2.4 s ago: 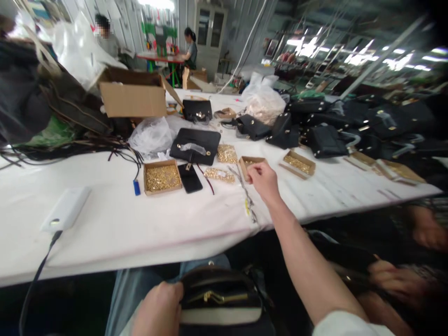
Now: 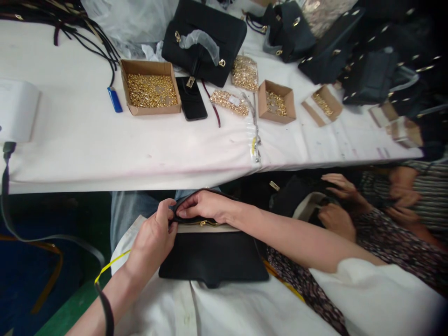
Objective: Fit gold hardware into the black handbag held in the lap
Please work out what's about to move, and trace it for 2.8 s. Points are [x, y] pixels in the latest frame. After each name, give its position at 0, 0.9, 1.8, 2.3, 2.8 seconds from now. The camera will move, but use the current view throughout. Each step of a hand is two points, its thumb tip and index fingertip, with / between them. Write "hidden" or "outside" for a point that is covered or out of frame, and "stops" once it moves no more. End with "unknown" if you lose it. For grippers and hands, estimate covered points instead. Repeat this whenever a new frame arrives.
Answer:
left hand: [171, 222]/[175, 204] [171, 225]/[176, 210] [175, 229]/[172, 213] stops
right hand: [178, 219]/[177, 213] [179, 225]/[181, 224] [177, 230]/[178, 228] [176, 225]/[176, 228] [173, 226]/[174, 228]

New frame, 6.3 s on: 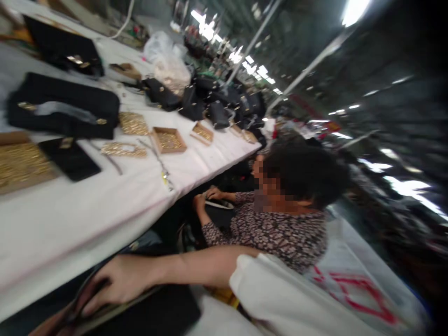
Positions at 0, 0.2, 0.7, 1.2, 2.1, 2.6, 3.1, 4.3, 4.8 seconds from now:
black handbag with gold clasp: [143, 303] [143, 316] [138, 312] [139, 314] [137, 320] [139, 317] [140, 323] stops
left hand: [201, 278]/[200, 245] [122, 323]/[124, 284] [76, 302]/[92, 291] [75, 306]/[87, 288] [82, 299]/[94, 285] [85, 298]/[99, 289] [90, 295]/[99, 282] [89, 304]/[104, 280] [90, 297]/[107, 278]
right hand: [128, 268]/[126, 266] [88, 310]/[80, 312] [89, 300]/[84, 299] [94, 303]/[90, 301] [92, 290]/[89, 293] [92, 290]/[89, 294] [101, 289]/[101, 292] [101, 290]/[100, 292] [104, 282]/[106, 282]

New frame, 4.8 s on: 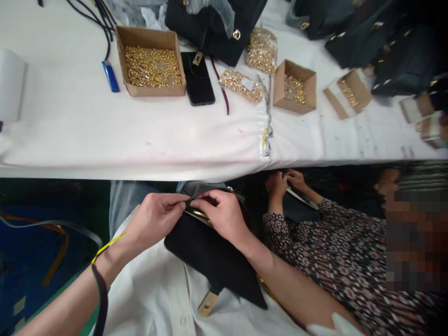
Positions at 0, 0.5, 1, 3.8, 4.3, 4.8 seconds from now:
black handbag with gold clasp: [214, 250] [210, 253] [208, 251] hidden hidden [225, 239]
left hand: [185, 204]/[195, 199] [185, 202]/[191, 197] [184, 203]/[190, 208] unknown
right hand: [193, 201]/[193, 201] [198, 214]/[186, 200] [197, 205]/[187, 198] [311, 183]/[315, 169] [301, 181]/[308, 161] [195, 205]/[187, 188]

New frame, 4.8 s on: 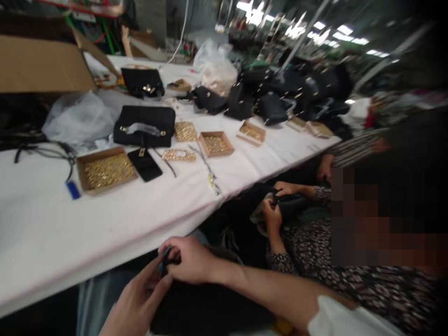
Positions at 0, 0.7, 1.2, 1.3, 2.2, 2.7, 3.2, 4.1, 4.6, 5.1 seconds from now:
black handbag with gold clasp: [206, 303] [206, 294] [207, 298] [207, 296] [202, 300] [205, 296] [205, 292] [202, 299] [206, 300] [206, 309]
left hand: [167, 276]/[166, 259] [169, 264]/[164, 250] [165, 281]/[170, 262] [163, 278]/[170, 265] [162, 274]/[167, 282] [161, 274]/[166, 280] [163, 275]/[166, 284] [161, 275]/[157, 292] [162, 278]/[162, 294] [165, 273]/[159, 289]
right hand: [167, 276]/[155, 260] [167, 266]/[155, 253] [169, 270]/[152, 261] [170, 271]/[154, 262] [170, 275]/[155, 262] [173, 270]/[161, 262] [175, 269]/[162, 262] [168, 269]/[181, 276] [172, 280]/[171, 271] [173, 275]/[179, 270]

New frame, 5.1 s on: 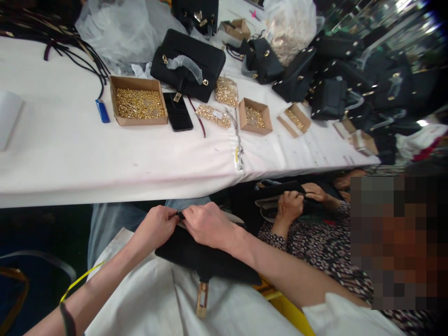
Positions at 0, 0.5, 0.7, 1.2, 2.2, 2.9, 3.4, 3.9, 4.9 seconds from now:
right hand: [185, 220]/[190, 219] [184, 222]/[180, 216] [186, 217]/[181, 215] [183, 222]/[182, 219] [187, 220]/[182, 219] [188, 223]/[180, 218] [188, 224]/[181, 219] [187, 225]/[179, 217] [186, 225]/[181, 208]

